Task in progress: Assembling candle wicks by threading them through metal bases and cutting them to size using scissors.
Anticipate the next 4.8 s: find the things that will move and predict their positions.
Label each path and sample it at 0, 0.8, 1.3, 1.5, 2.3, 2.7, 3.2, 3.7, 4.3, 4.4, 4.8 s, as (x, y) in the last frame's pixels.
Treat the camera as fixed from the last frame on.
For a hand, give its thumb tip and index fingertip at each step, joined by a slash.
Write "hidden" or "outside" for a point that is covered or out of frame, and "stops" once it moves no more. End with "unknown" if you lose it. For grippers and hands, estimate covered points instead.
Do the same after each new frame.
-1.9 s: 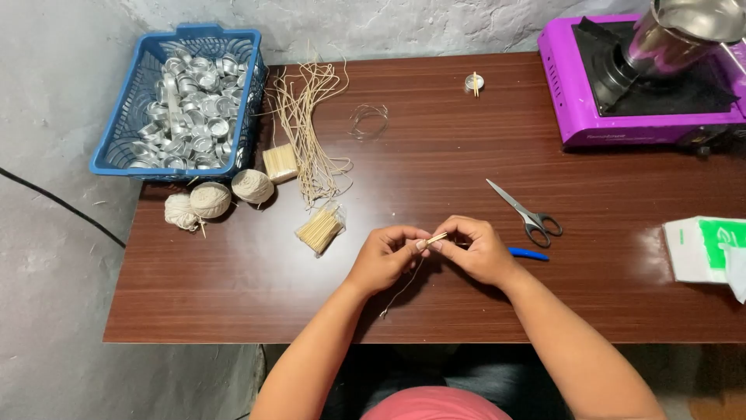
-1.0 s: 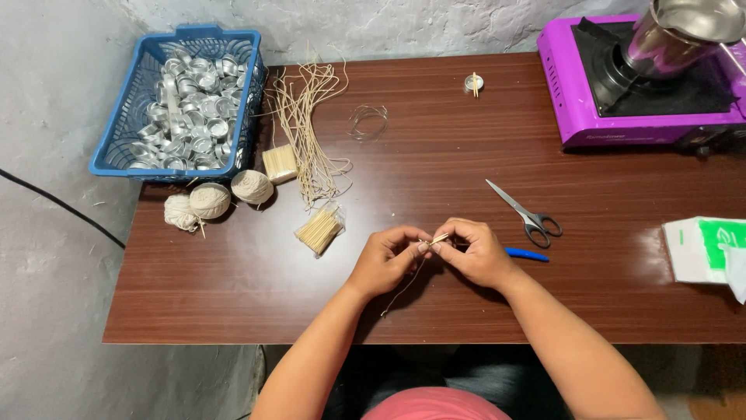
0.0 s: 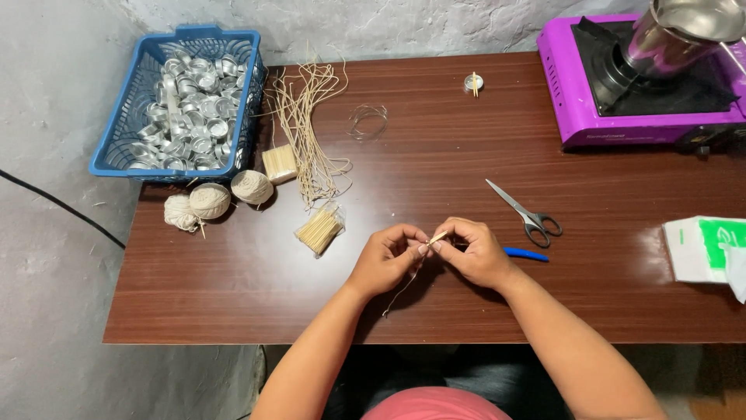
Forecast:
pair of wooden toothpicks (wick holder): (434, 239) (433, 239) (432, 247) (432, 252) (425, 243) (421, 230) (424, 234) stops
left hand: (428, 248)/(429, 241) (427, 243)/(430, 240) (423, 248)/(425, 251) (421, 253)/(424, 257) (412, 245)/(416, 247) (409, 235)/(413, 236) (417, 239)/(419, 239) stops

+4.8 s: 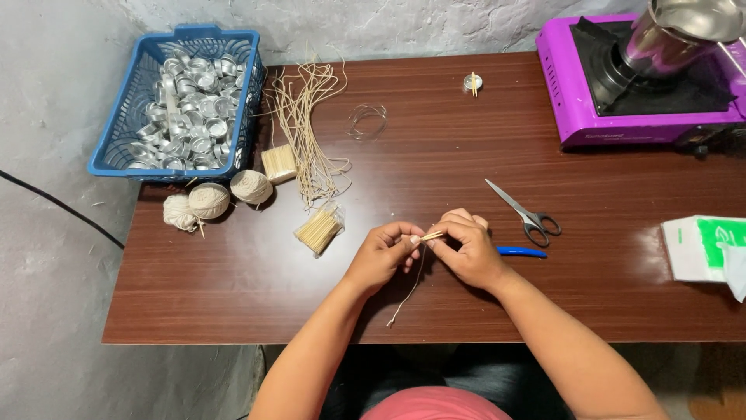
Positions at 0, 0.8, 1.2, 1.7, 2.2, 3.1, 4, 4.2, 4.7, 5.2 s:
pair of wooden toothpicks (wick holder): (428, 237) (429, 242) (433, 252) (434, 257) (434, 268) (434, 271) (432, 260) (429, 256) (430, 243) (428, 237)
length of beige wick string: (415, 286) (422, 297) (423, 303) (420, 305) (419, 314) (423, 319) (429, 315) (429, 311) (437, 295) (439, 291)
left hand: (420, 237)/(424, 235) (420, 244)/(422, 249) (424, 254)/(424, 259) (422, 259)/(423, 263) (422, 269)/(423, 273) (422, 272)/(424, 274) (424, 260)/(423, 264) (421, 255)/(421, 260) (423, 248)/(424, 251) (420, 243)/(421, 246)
right hand: (428, 240)/(427, 239) (429, 241)/(424, 240) (429, 246)/(427, 248) (429, 250)/(429, 252) (428, 258)/(430, 260) (430, 255)/(430, 261) (432, 249)/(434, 255) (429, 249)/(432, 254) (436, 237)/(434, 236) (434, 234)/(434, 233)

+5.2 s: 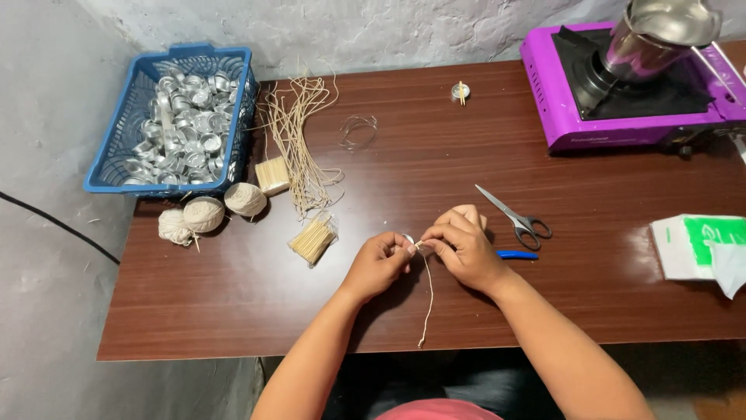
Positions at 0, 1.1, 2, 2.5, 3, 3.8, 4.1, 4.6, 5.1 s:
length of beige wick string: (431, 297) (427, 290) (426, 292) (426, 292) (426, 293) (423, 285) (423, 287) (420, 287) (414, 285)
blue-handled cutting pliers: (506, 254) (506, 254) (506, 254) (506, 254) (506, 254) (506, 254) (488, 267) (475, 269) (465, 295)
left hand: (412, 250)/(414, 252) (410, 242)/(410, 243) (413, 243)/(414, 238) (409, 242)/(411, 241) (411, 242)/(411, 244) (403, 237)/(405, 249) (402, 239)/(405, 248) (398, 239)/(401, 249) (405, 243)/(404, 250)
right hand: (425, 241)/(424, 240) (429, 234)/(429, 232) (429, 236)/(426, 236) (429, 234)/(427, 235) (428, 236)/(426, 236) (502, 267)/(499, 239) (489, 292)/(492, 257) (475, 287)/(483, 272) (485, 286)/(459, 293)

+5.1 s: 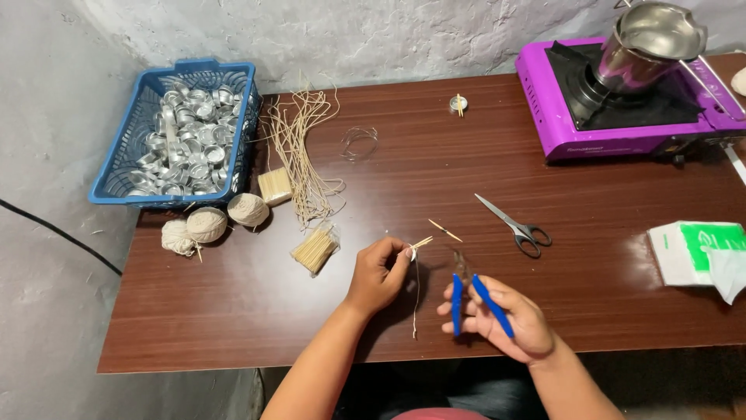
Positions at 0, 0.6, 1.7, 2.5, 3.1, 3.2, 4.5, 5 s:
pair of wooden toothpicks (wick holder): (420, 244) (423, 246) (423, 247) (416, 241) (424, 250) (423, 251) (427, 259) (426, 263)
length of beige wick string: (417, 293) (414, 295) (412, 298) (418, 296) (416, 299) (416, 300) (413, 311) (413, 314)
blue-handled cutting pliers: (471, 297) (437, 289) (437, 286) (492, 252) (498, 243) stops
single toothpick wrapped with wire: (445, 230) (447, 233) (430, 230) (422, 263) stops
left hand: (408, 251)/(407, 258) (411, 256)/(409, 259) (413, 257)/(409, 260) (405, 249)/(406, 255) (413, 254)/(414, 257) (414, 255)/(415, 258) (418, 262)/(417, 266) (422, 266)/(419, 269)
right hand: (488, 292)/(463, 299) (450, 285)/(426, 286) (446, 280)/(428, 274) (491, 265)/(493, 236) (430, 258)/(425, 242) (426, 255)/(424, 248) (429, 262)/(425, 259) (429, 261)/(425, 262)

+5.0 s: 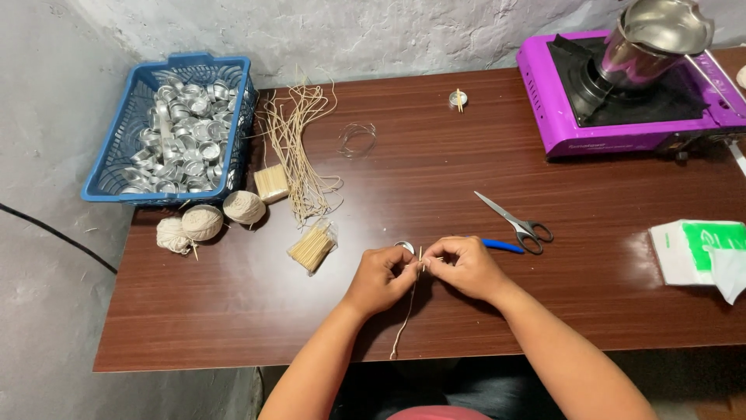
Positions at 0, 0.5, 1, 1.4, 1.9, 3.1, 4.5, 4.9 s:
pair of wooden toothpicks (wick holder): (423, 262) (424, 261) (424, 252) (425, 255) (414, 244) (398, 234) stops
length of beige wick string: (409, 314) (410, 311) (431, 310) (451, 309) (456, 273) (424, 285) stops
black-handled scissors: (518, 225) (518, 225) (518, 225) (518, 225) (518, 225) (513, 217) (436, 273) (435, 272)
left hand: (418, 266)/(416, 269) (413, 261)/(413, 269) (413, 258)/(413, 263) (416, 267)/(418, 265) (404, 257)/(408, 256) (393, 244)/(395, 245) stops
right hand: (426, 261)/(422, 262) (427, 253)/(420, 257) (417, 264)/(410, 257) (422, 262)/(419, 266) (434, 247)/(427, 248) (523, 236)/(520, 210) (443, 292)/(426, 287) (440, 293)/(426, 284)

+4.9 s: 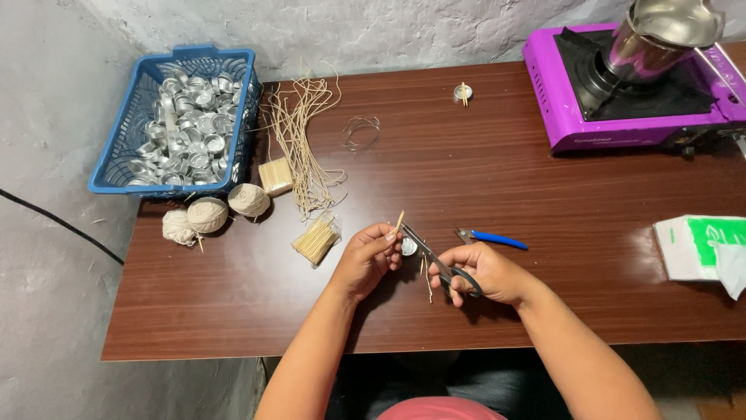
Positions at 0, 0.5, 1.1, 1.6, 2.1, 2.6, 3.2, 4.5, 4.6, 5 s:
length of beige wick string: (428, 280) (428, 280) (428, 280) (428, 280) (428, 280) (428, 280) (428, 280) (416, 242) (435, 215) (447, 209)
black-handled scissors: (439, 265) (440, 265) (441, 265) (441, 266) (440, 266) (440, 265) (440, 265) (451, 247) (464, 227) (521, 206)
right hand: (445, 286)/(430, 277) (447, 286)/(432, 276) (451, 286)/(432, 276) (450, 286)/(431, 281) (449, 286)/(433, 277) (451, 286)/(433, 277) (452, 285)/(433, 279) (451, 275)/(443, 254) (455, 255)/(461, 218) (509, 221)/(527, 210)

